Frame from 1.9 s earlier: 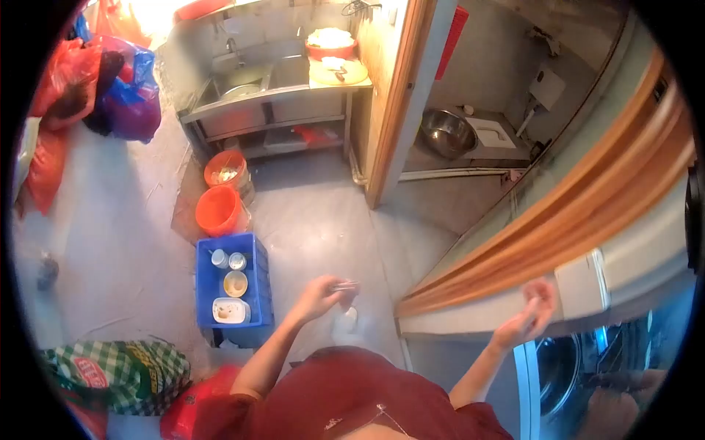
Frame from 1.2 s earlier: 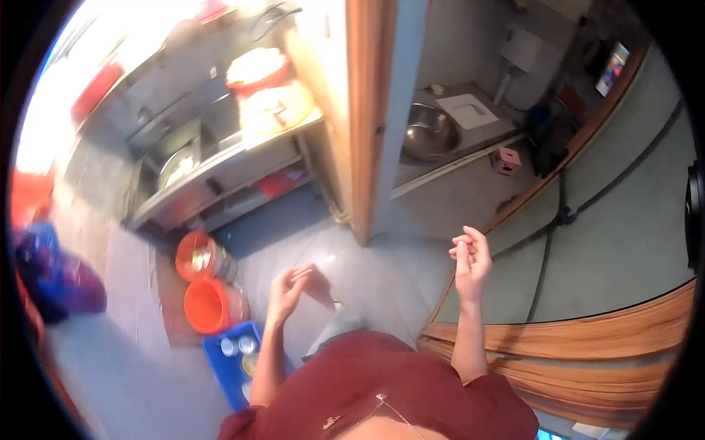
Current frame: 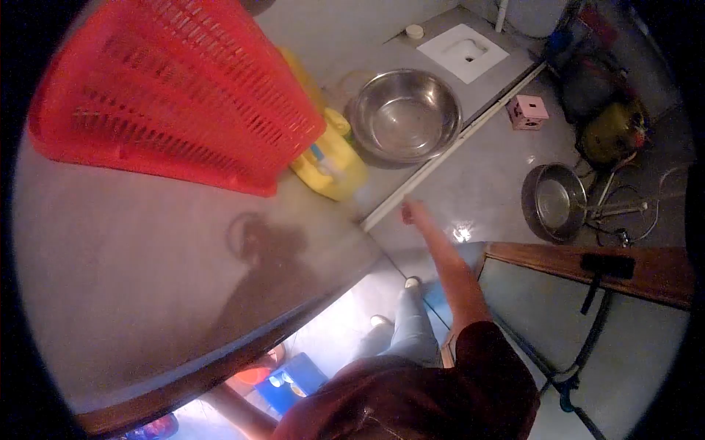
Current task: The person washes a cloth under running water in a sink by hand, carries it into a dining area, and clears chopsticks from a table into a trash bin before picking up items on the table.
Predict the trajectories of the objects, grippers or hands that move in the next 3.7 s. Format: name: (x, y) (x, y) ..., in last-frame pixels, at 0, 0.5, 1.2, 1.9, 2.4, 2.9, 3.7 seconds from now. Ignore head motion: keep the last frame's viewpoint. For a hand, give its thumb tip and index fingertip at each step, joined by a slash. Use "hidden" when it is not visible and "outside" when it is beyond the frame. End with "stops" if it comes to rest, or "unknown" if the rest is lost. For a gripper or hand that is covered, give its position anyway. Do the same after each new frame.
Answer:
pink cloth: hidden hidden hidden hidden (254, 393) (214, 389) (153, 300)
left hand: (170, 333)/(165, 327) (205, 250)/(201, 253) (221, 214)/(217, 220) (188, 291)/(186, 286) (210, 397)/(211, 386) (200, 392)/(200, 387) (162, 313)/(165, 309)
right hand: (406, 196)/(401, 203) (352, 128)/(354, 130) (331, 124)/(341, 129) (392, 192)/(397, 193) (358, 323)/(356, 327) (225, 393)/(223, 388) (142, 298)/(143, 298)

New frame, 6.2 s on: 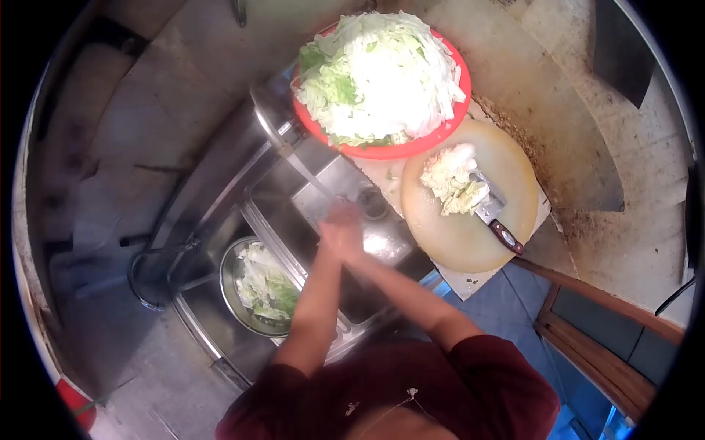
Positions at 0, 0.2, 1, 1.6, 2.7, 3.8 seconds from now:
pink cloth: (344, 212) (356, 205) (346, 216) (345, 198) (348, 196) (342, 209)
left hand: (354, 206)/(354, 201) (341, 185)/(348, 185) (361, 213)/(354, 209) (336, 182)/(350, 184) (334, 189)/(347, 187) (352, 207)/(345, 201)
right hand: (324, 223)/(332, 218) (357, 194)/(363, 191) (324, 233)/(331, 234) (357, 190)/(360, 189) (347, 193)/(348, 193) (334, 247)/(332, 246)

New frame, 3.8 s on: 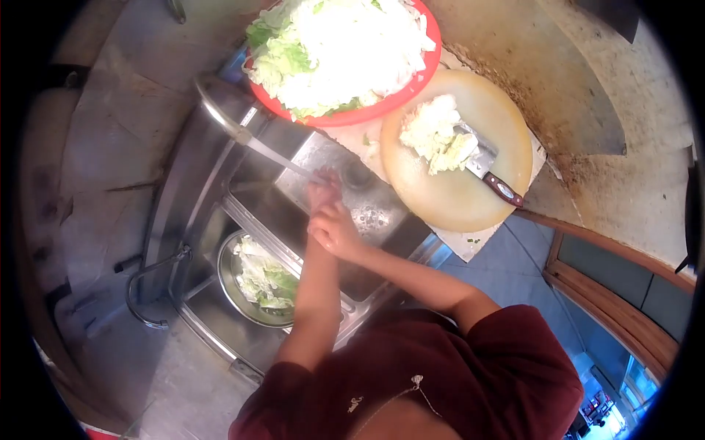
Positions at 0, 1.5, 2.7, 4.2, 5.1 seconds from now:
pink cloth: (326, 185) (316, 192) (314, 170) (318, 170) (320, 151)
left hand: (337, 180)/(328, 175) (309, 187)/(319, 177) (305, 161)/(306, 152) (328, 147)/(328, 162) (326, 134)/(328, 137)
right hand: (320, 227)/(317, 226) (302, 219)/(299, 210) (325, 180)/(321, 168) (307, 193)/(306, 190) (281, 234)/(307, 192)

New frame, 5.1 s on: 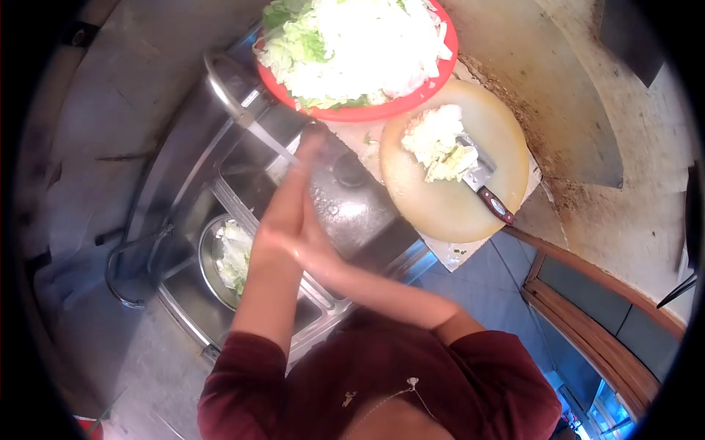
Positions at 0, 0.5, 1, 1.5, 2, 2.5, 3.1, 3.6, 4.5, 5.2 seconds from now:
pink cloth: (317, 143) (312, 160) (302, 146) (313, 176) (322, 172) (321, 177) (312, 167) (315, 188) (313, 168) (316, 172)
left hand: (325, 127)/(327, 130) (313, 154)/(307, 152) (344, 209)/(338, 199) (297, 164)/(306, 167) (312, 162)/(321, 160) (307, 154)/(315, 154) (303, 165)/(301, 156) (298, 163)/(320, 161) (288, 127)/(288, 124) (272, 86)/(275, 92)
right hand: (271, 225)/(302, 184) (305, 147)/(297, 156) (285, 142)/(292, 142) (304, 171)/(312, 165) (297, 230)/(298, 220) (327, 161)/(332, 158) (328, 170)/(328, 150) (318, 181)/(316, 164) (306, 166)/(297, 166) (307, 171)/(307, 170)

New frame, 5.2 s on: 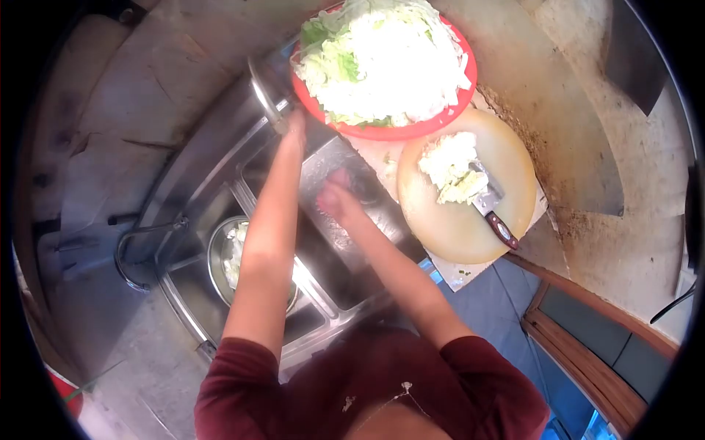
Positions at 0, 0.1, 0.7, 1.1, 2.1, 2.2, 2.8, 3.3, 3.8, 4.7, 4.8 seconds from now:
pink cloth: (335, 185) (334, 186) (309, 229) (321, 220) (320, 226) (324, 220) (350, 237) (440, 293) (524, 415) outside outside
left hand: (302, 98)/(303, 105) (305, 103)/(301, 114) (305, 185)/(318, 201) (310, 206)/(317, 204) (310, 191)/(312, 227) (314, 193)/(319, 224) (323, 209)/(343, 217) (461, 286)/(452, 286) (525, 422)/(529, 412) outside outside
right hand: (327, 183)/(327, 182) (324, 187)/(323, 186) (303, 251)/(298, 234) (321, 230)/(329, 225) (309, 242)/(312, 235) (314, 232)/(318, 225) (346, 250)/(352, 244) (476, 341)/(481, 336) (522, 414)/(523, 411) outside outside

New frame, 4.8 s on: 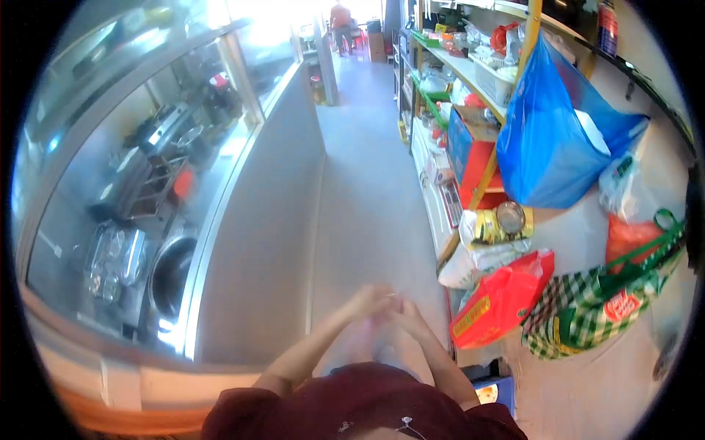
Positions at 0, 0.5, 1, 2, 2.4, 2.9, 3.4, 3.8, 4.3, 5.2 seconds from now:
pink cloth: (383, 316) (372, 175) (343, 107) (339, 52) (352, 40) (352, 39) (358, 37) (350, 38) (362, 31) (375, 29)
left hand: (389, 300)/(393, 294) (349, 191)/(349, 192) (358, 133)/(360, 135) (337, 73)/(337, 75) (340, 46)/(341, 46) (344, 26)/(345, 25) (354, 36)/(357, 39) (349, 34)/(349, 36) (367, 29)/(367, 31) (373, 30)/(375, 29)
right hand: (383, 313)/(383, 299) (376, 169)/(372, 172) (332, 107)/(327, 114) (339, 51)/(337, 51) (354, 40)/(349, 40) (352, 36)/(348, 38) (360, 34)/(357, 36) (354, 38)/(354, 40) (360, 45)/(361, 46) (379, 32)/(378, 32)

